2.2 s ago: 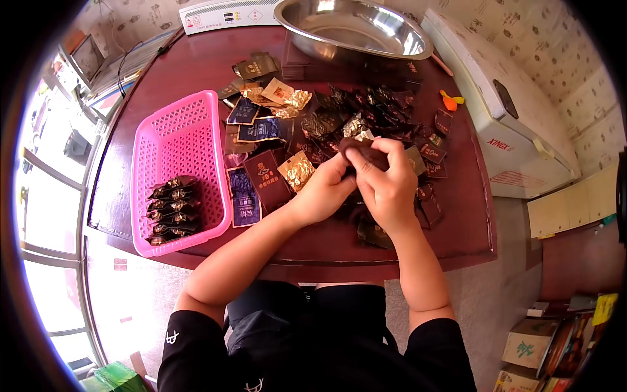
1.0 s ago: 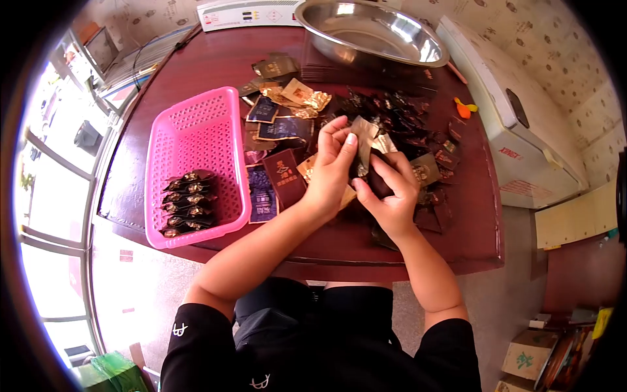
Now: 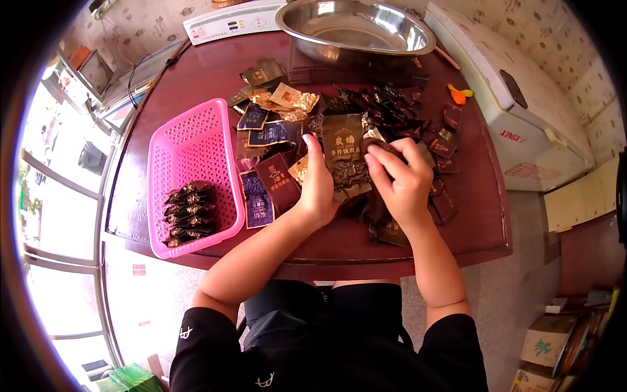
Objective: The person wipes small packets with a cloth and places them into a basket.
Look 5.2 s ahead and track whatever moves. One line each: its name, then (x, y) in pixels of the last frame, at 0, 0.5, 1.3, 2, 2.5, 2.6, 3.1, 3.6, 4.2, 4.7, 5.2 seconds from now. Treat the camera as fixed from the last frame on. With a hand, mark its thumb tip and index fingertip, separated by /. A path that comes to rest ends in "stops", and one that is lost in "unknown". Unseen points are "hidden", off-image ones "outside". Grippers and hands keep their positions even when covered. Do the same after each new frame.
dark brown cloth: (377, 186) (366, 203) (350, 208) (365, 195) (394, 182) (387, 180) (363, 170) (395, 166) (360, 172) (352, 169) (348, 172)
dark olive foil tea packet: (346, 155) (350, 143) (190, 183) stops
dark olive foil tea packet: (315, 127) (315, 127) (315, 127) (315, 127) (335, 128) (340, 128) (369, 129) (363, 142) (359, 133) (349, 133) (347, 130)
left hand: (304, 132)/(364, 136) (363, 161)/(361, 135) (179, 186)/(182, 175) (197, 181)/(200, 150) (338, 145)/(328, 123) (336, 136)/(322, 115) (358, 171)/(366, 133) (361, 157)/(366, 133) (335, 136)/(358, 129) (325, 134)/(352, 128) (327, 135)/(350, 125)
right hand: (369, 158)/(371, 150) (370, 161)/(368, 150) (349, 183)/(350, 172) (360, 166)/(366, 153) (393, 146)/(396, 142) (383, 149)/(387, 140) (357, 168)/(352, 152) (401, 140)/(402, 126) (359, 163)/(355, 150) (352, 183)/(343, 173) (354, 183)/(346, 175)

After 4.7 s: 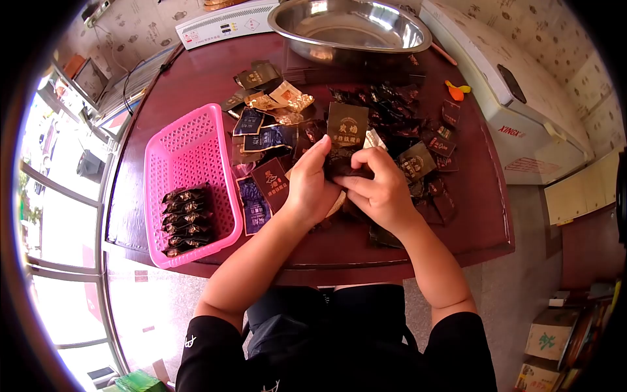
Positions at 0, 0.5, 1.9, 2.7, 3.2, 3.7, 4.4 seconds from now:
dark brown cloth: (351, 172) (346, 176) (350, 181) (360, 183) (376, 170) (374, 170) (364, 168)
dark olive foil tea packet: (346, 135) (344, 133) (342, 141) (356, 134) (366, 150) (370, 145) (370, 140)
left hand: (322, 137)/(349, 130) (323, 138)/(347, 127) (326, 137)/(341, 145) (337, 141)/(361, 142) (347, 152)/(362, 147) (359, 157)/(370, 152) (356, 167)/(369, 144)
right hand: (351, 187)/(342, 178) (353, 186)/(344, 179) (356, 181)/(340, 171) (372, 162)/(359, 142) (387, 152)/(379, 129) (385, 153)/(378, 134) (371, 163)/(358, 142)

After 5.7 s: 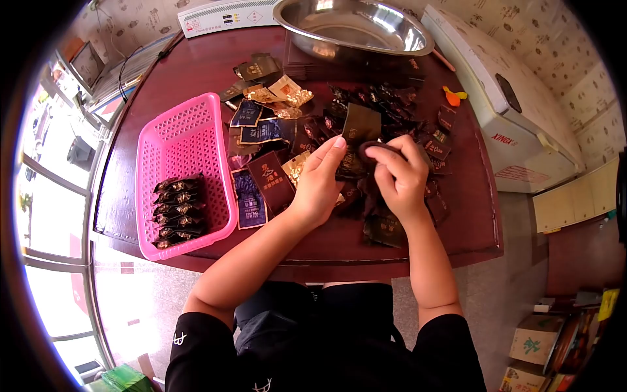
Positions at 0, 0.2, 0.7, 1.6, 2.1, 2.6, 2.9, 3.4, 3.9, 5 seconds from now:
dark brown cloth: (370, 178) (376, 179) (350, 172) (370, 178) (370, 182) (370, 181) (368, 182) (385, 177) (375, 181) (361, 188)
dark olive foil tea packet: (358, 137) (356, 141) (343, 129) (359, 139) (362, 141) (357, 164) (356, 160) (365, 163) (354, 152) (164, 158)
left hand: (340, 140)/(361, 140) (337, 137)/(359, 133) (337, 138)/(351, 127) (342, 139)/(361, 138) (348, 141)/(365, 138) (355, 149)/(367, 147) (357, 147)/(365, 144) (362, 153)/(372, 146) (345, 143)/(359, 134) (157, 159)/(156, 158)
right hand: (377, 161)/(367, 151) (386, 156)/(377, 146) (348, 176)/(341, 169) (380, 164)/(371, 155) (382, 169)/(373, 163) (379, 167)/(372, 160) (379, 169)/(370, 163) (404, 149)/(398, 138) (381, 153)/(372, 136) (376, 157)/(371, 142)

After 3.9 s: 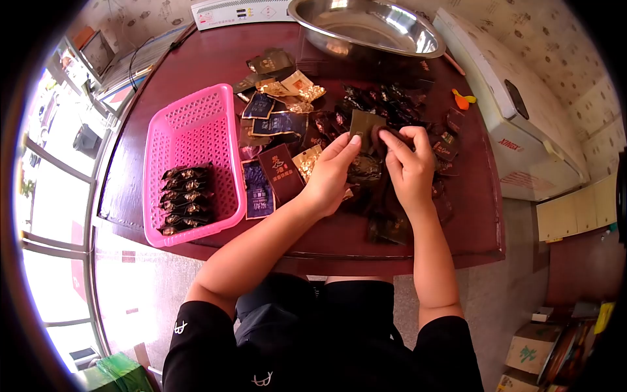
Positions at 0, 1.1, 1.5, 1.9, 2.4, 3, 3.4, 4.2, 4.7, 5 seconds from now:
dark brown cloth: (384, 176) (370, 183) (366, 185) (367, 183) (373, 183) (421, 193) (420, 175) (401, 166) (388, 160) (387, 167)
dark olive foil tea packet: (365, 147) (175, 145) (177, 165) (189, 161) (187, 171) (185, 166) stops
dark olive foil tea packet: (369, 129) (369, 129) (369, 129) (369, 129) (369, 129) (369, 129) (373, 128) (385, 141) (350, 116) (357, 121)
left hand: (357, 138)/(371, 131) (168, 146)/(166, 145) (169, 163)/(171, 161) (183, 164)/(183, 159) (184, 163)/(188, 158) (362, 181)/(363, 142) (368, 145)/(364, 127) (375, 145)/(388, 144) (347, 127)/(375, 113) (347, 123)/(379, 115)
right hand: (391, 150)/(383, 132) (387, 153)/(382, 138) (381, 156)/(376, 141) (381, 155)/(375, 141) (389, 151)/(384, 137) (479, 149)/(467, 160) (440, 130)/(439, 124) (418, 133)/(420, 115) (377, 158)/(395, 126) (400, 138)/(402, 118)

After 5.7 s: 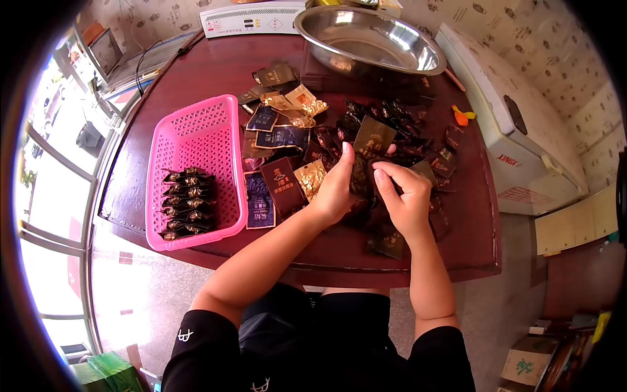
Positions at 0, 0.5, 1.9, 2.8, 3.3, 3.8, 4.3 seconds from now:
dark brown cloth: (379, 194) (376, 184) (357, 182) (392, 194) (382, 193) (375, 187) (370, 189)
dark olive foil tea packet: (370, 147) (383, 156) (350, 144) (349, 146) (378, 154) (378, 155) (369, 148)
left hand: (347, 142)/(388, 145) (356, 151)/(384, 146) (344, 141)/(360, 137) (326, 128)/(365, 129) (360, 147)/(384, 164) (359, 149)/(380, 155) (351, 140)/(375, 145)
right hand: (378, 171)/(377, 163) (378, 172)/(380, 159) (351, 198)/(348, 177) (392, 168)/(389, 160) (379, 166)/(380, 156) (379, 164)/(384, 153) (374, 170)/(377, 160)

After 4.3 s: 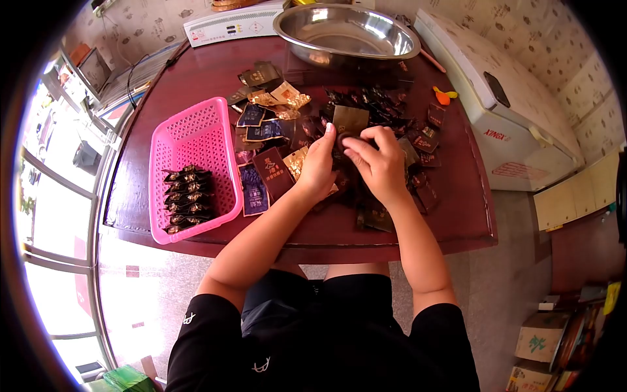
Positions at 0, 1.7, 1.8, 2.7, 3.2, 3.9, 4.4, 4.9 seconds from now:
dark brown cloth: (351, 165) hidden hidden (351, 190) (352, 190) (381, 182) (397, 175) (403, 165)
dark olive foil tea packet: (348, 129) (155, 142) (151, 145) (192, 160) (185, 169) (188, 165) stops
dark olive foil tea packet: (408, 154) (408, 154) (408, 154) (408, 154) (408, 154) (408, 154) (383, 145) (354, 135)
left hand: (329, 123)/(353, 126) (159, 145)/(160, 116) (150, 143)/(154, 117) (206, 159)/(202, 154) (192, 171)/(190, 170) (218, 161)/(227, 133) (378, 171)/(376, 151) (357, 151)/(359, 142)

